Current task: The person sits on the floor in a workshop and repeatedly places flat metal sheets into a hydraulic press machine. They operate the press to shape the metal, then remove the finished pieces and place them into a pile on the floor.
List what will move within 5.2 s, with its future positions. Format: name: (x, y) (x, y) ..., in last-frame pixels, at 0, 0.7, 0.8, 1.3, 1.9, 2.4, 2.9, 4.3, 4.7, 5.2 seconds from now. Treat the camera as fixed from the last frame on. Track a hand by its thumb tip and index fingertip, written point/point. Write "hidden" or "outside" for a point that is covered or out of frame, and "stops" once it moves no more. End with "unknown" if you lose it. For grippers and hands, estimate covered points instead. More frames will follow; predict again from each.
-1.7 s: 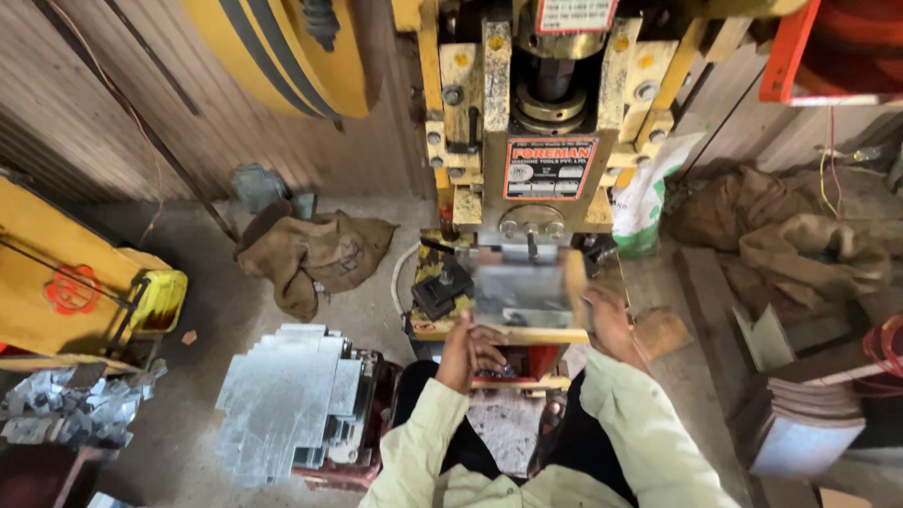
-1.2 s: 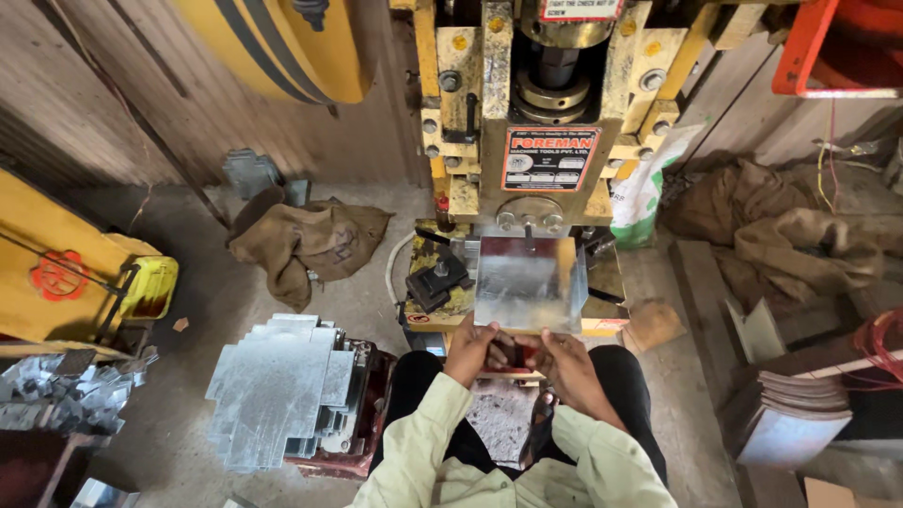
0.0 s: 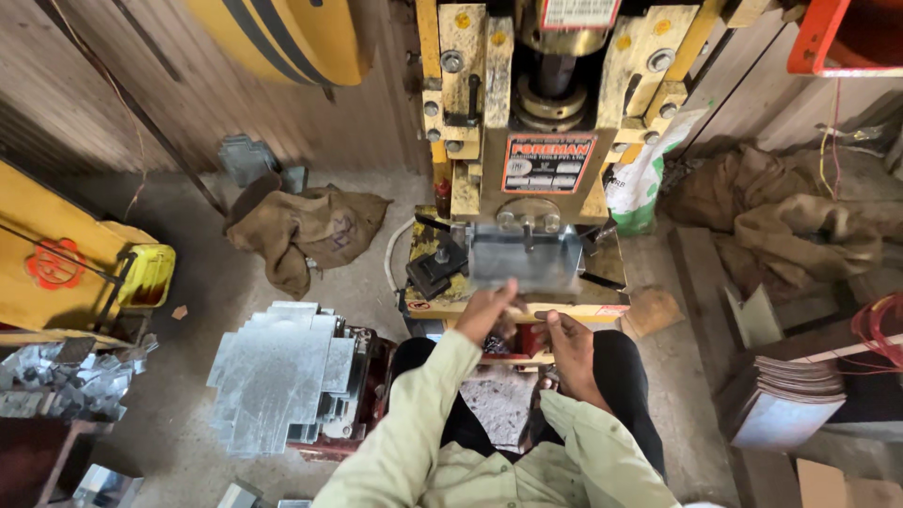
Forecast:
notched galvanized metal sheet: (523, 262) (536, 309) (531, 278) (522, 251) (529, 258) (523, 309) (309, 473) hidden hidden hidden
notched galvanized metal sheet: (277, 374) (277, 374) (277, 374) (277, 374) (277, 374) (277, 374) (277, 374) (333, 288) (438, 299) (486, 317)
left hand: (508, 288)/(513, 299) (447, 282)/(490, 287) (469, 297)/(486, 286) (481, 280)/(467, 257) (504, 294)/(470, 254) (481, 371)/(467, 341) (480, 402)/(479, 381) (280, 343)/(276, 336) (401, 353)/(377, 337) (452, 369)/(450, 356)
right hand: (551, 315)/(536, 319) (588, 305)/(587, 282) (574, 302)/(582, 274) (551, 282)/(574, 254) (553, 281)/(584, 249) (568, 321)/(580, 313) (370, 442)/(367, 424) (478, 374)/(456, 364) (519, 413)/(487, 382) (533, 391)/(507, 373)

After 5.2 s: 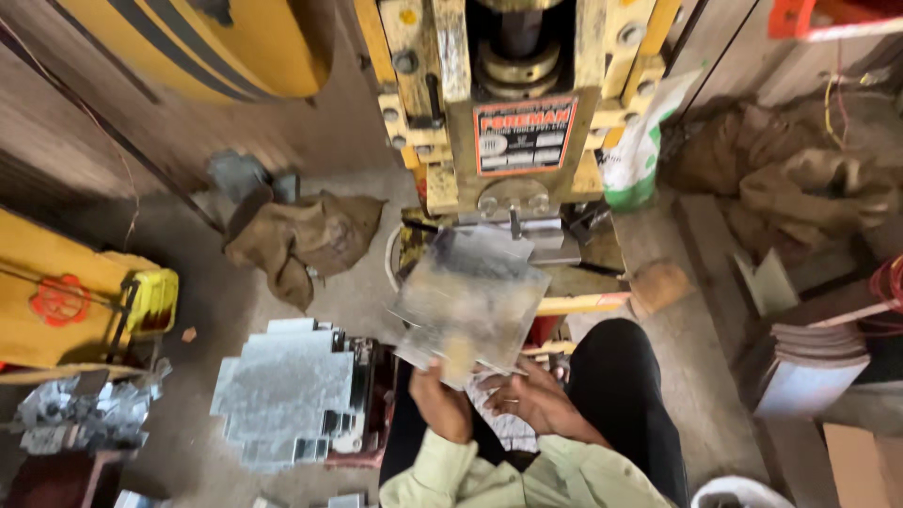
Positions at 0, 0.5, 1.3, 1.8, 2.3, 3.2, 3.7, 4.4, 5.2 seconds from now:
notched galvanized metal sheet: (470, 303) (517, 282) (515, 274) (512, 274) (511, 249) (511, 283) (515, 268) (511, 263) (532, 253)
left hand: (438, 359)/(436, 346) (494, 348)/(510, 350) (468, 316)/(469, 297) (454, 308)/(467, 296) (430, 300)/(455, 286) (478, 313)/(468, 287) (459, 315)/(469, 308) (444, 299)/(461, 298) (483, 302)/(481, 283)
right hand: (520, 375)/(495, 358) (574, 325)/(557, 329) (566, 311)/(577, 284) (595, 299)/(573, 287) (605, 271)/(572, 267) (582, 301)/(590, 293) (577, 310)/(577, 284) (589, 288)/(571, 279) (551, 293)/(544, 290)

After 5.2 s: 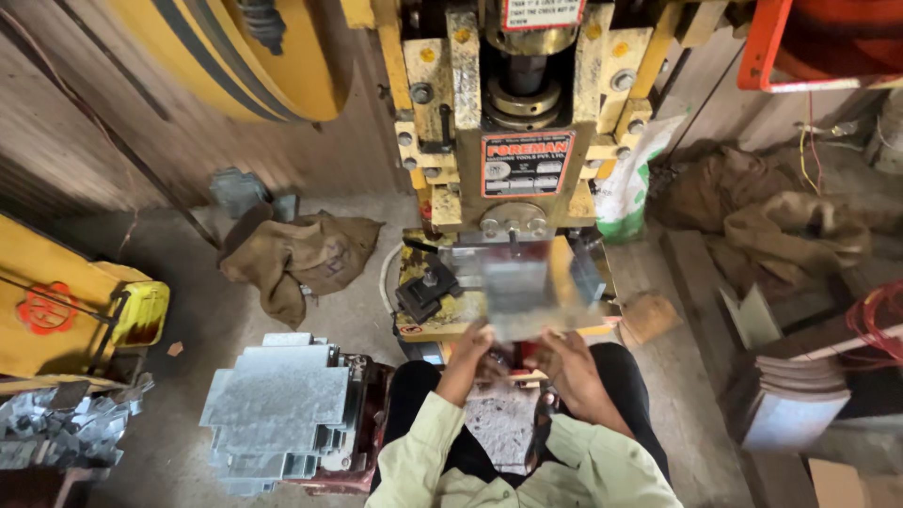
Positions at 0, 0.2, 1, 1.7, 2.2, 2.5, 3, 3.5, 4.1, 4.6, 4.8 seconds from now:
notched galvanized metal sheet: (536, 289) (517, 293) (516, 291) (526, 279) (525, 295) (517, 269) (518, 271) (519, 281) (406, 371) hidden hidden
left hand: (488, 336)/(486, 317) (484, 338)/(477, 317) (500, 365)/(505, 357) (524, 307)/(525, 328) (442, 313)/(476, 296) (478, 305)/(469, 281) (479, 301)/(461, 278) (478, 331)/(459, 291) (463, 422)/(467, 402) (370, 361)/(363, 349) (328, 335)/(311, 319)
right hand: (555, 329)/(547, 326) (533, 341)/(513, 354) (532, 329)/(529, 333) (593, 329)/(551, 335) (559, 306)/(575, 289) (542, 304)/(569, 273) (551, 299)/(576, 273) (569, 317)/(562, 290) (454, 380)/(460, 352) (420, 438)/(406, 436) (452, 416)/(444, 414)

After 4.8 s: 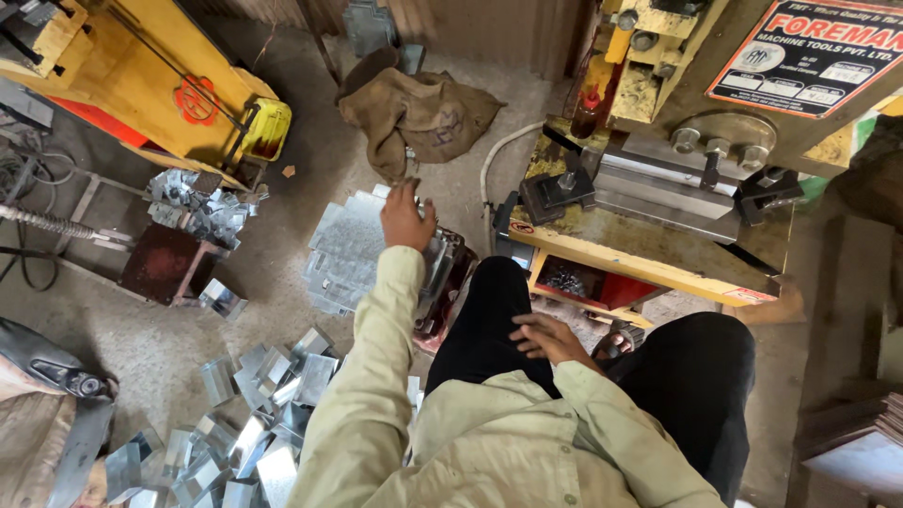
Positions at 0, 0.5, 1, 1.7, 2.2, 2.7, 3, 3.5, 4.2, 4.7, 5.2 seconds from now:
notched galvanized metal sheet: (364, 248) (374, 254) (362, 264) (602, 269) (662, 270) (666, 250) (664, 253) (661, 239) (657, 248) (648, 246) (661, 234)
left hand: (430, 207)/(417, 185) (399, 272)/(379, 244) (344, 284)/(330, 289) (532, 267)/(529, 257) (592, 289)/(596, 278) (584, 260)/(596, 247) (577, 248)/(596, 243) (565, 237)/(597, 250) (611, 277)/(606, 233) (577, 282)/(578, 268) (585, 253)/(596, 240)
right hand: (526, 327)/(516, 321) (544, 322)/(535, 319) (544, 322)/(533, 319) (672, 328)/(636, 307) (715, 328)/(728, 301) (735, 297)/(731, 277) (756, 296)/(732, 275) (766, 257)/(723, 246) (698, 345)/(689, 333) (692, 314)/(713, 291) (737, 295)/(712, 281)

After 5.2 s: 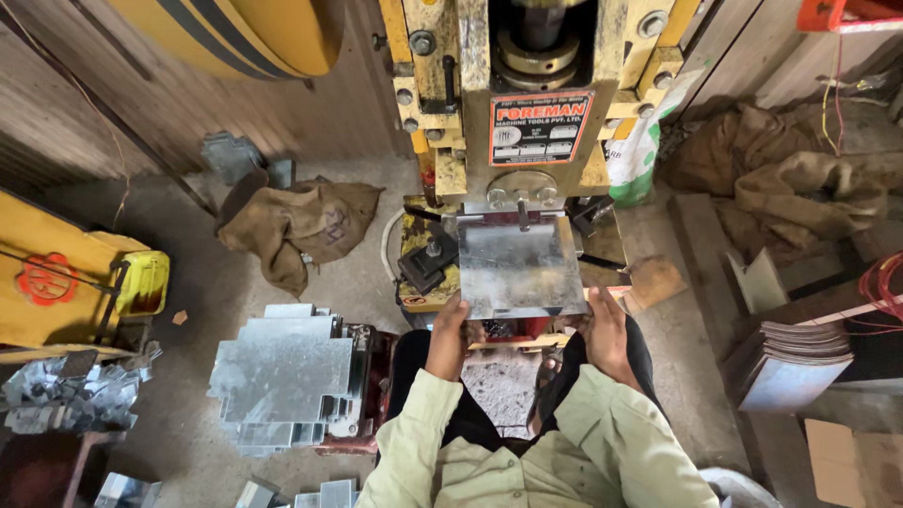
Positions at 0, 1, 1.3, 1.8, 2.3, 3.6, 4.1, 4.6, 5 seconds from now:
notched galvanized metal sheet: (519, 265) (512, 258) (523, 254) (519, 255) (528, 241) (520, 231) (516, 236) (513, 281) (490, 304)
left hand: (463, 304)/(472, 289) (474, 301)/(471, 283) (482, 303)/(480, 283) (501, 322)/(508, 315) (521, 268)/(520, 286) (479, 272)/(462, 249) (481, 265)/(448, 237) (467, 344)/(456, 310) (497, 364)/(494, 343)
right hand: (596, 292)/(576, 287) (543, 304)/(529, 310) (552, 298)/(539, 305) (550, 296)/(541, 300) (593, 295)/(554, 300) (557, 266)/(573, 245) (546, 265)/(576, 234) (563, 282)/(564, 277) (536, 318)/(557, 293)

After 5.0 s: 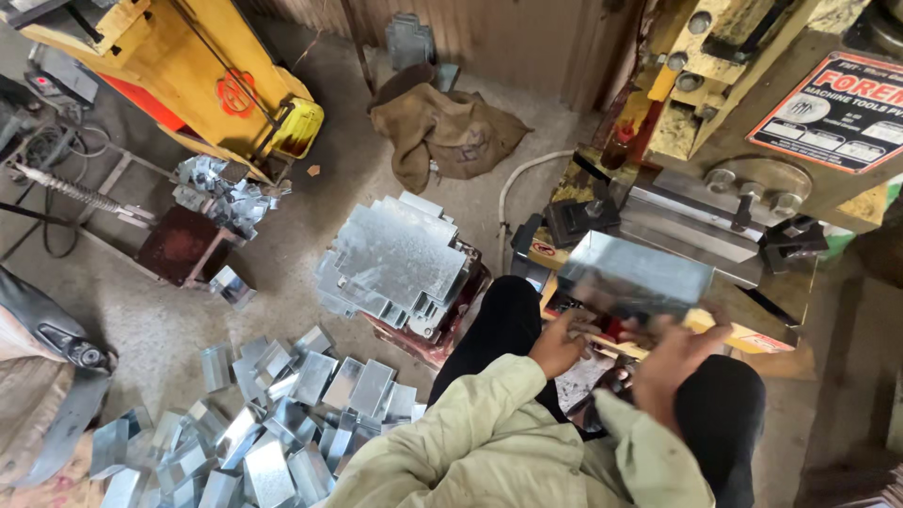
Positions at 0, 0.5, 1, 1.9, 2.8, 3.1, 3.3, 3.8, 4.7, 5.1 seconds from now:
notched galvanized metal sheet: (635, 282) (568, 273) (320, 427) hidden hidden hidden hidden hidden hidden hidden
notched galvanized metal sheet: (395, 257) (395, 257) (395, 257) (394, 246) (414, 227) (570, 284) (623, 313) (668, 299) (676, 268) (700, 265)
left hand: (584, 339)/(591, 318) (585, 348)/(592, 339) (560, 316)/(569, 305) (395, 275)/(374, 258) (393, 256)/(383, 248) (492, 273)/(503, 260) (545, 287)/(554, 284) (586, 309)/(590, 305) (584, 271)/(595, 272) (587, 237)/(609, 253)
right hand: (671, 319)/(709, 305) (620, 323)/(645, 293) (494, 377)/(479, 360) (586, 343)/(573, 335) (600, 338)/(597, 330) (635, 355)/(641, 329) (671, 361)/(674, 348) (708, 348)/(709, 340) (709, 329)/(724, 310) (798, 332)/(767, 306)

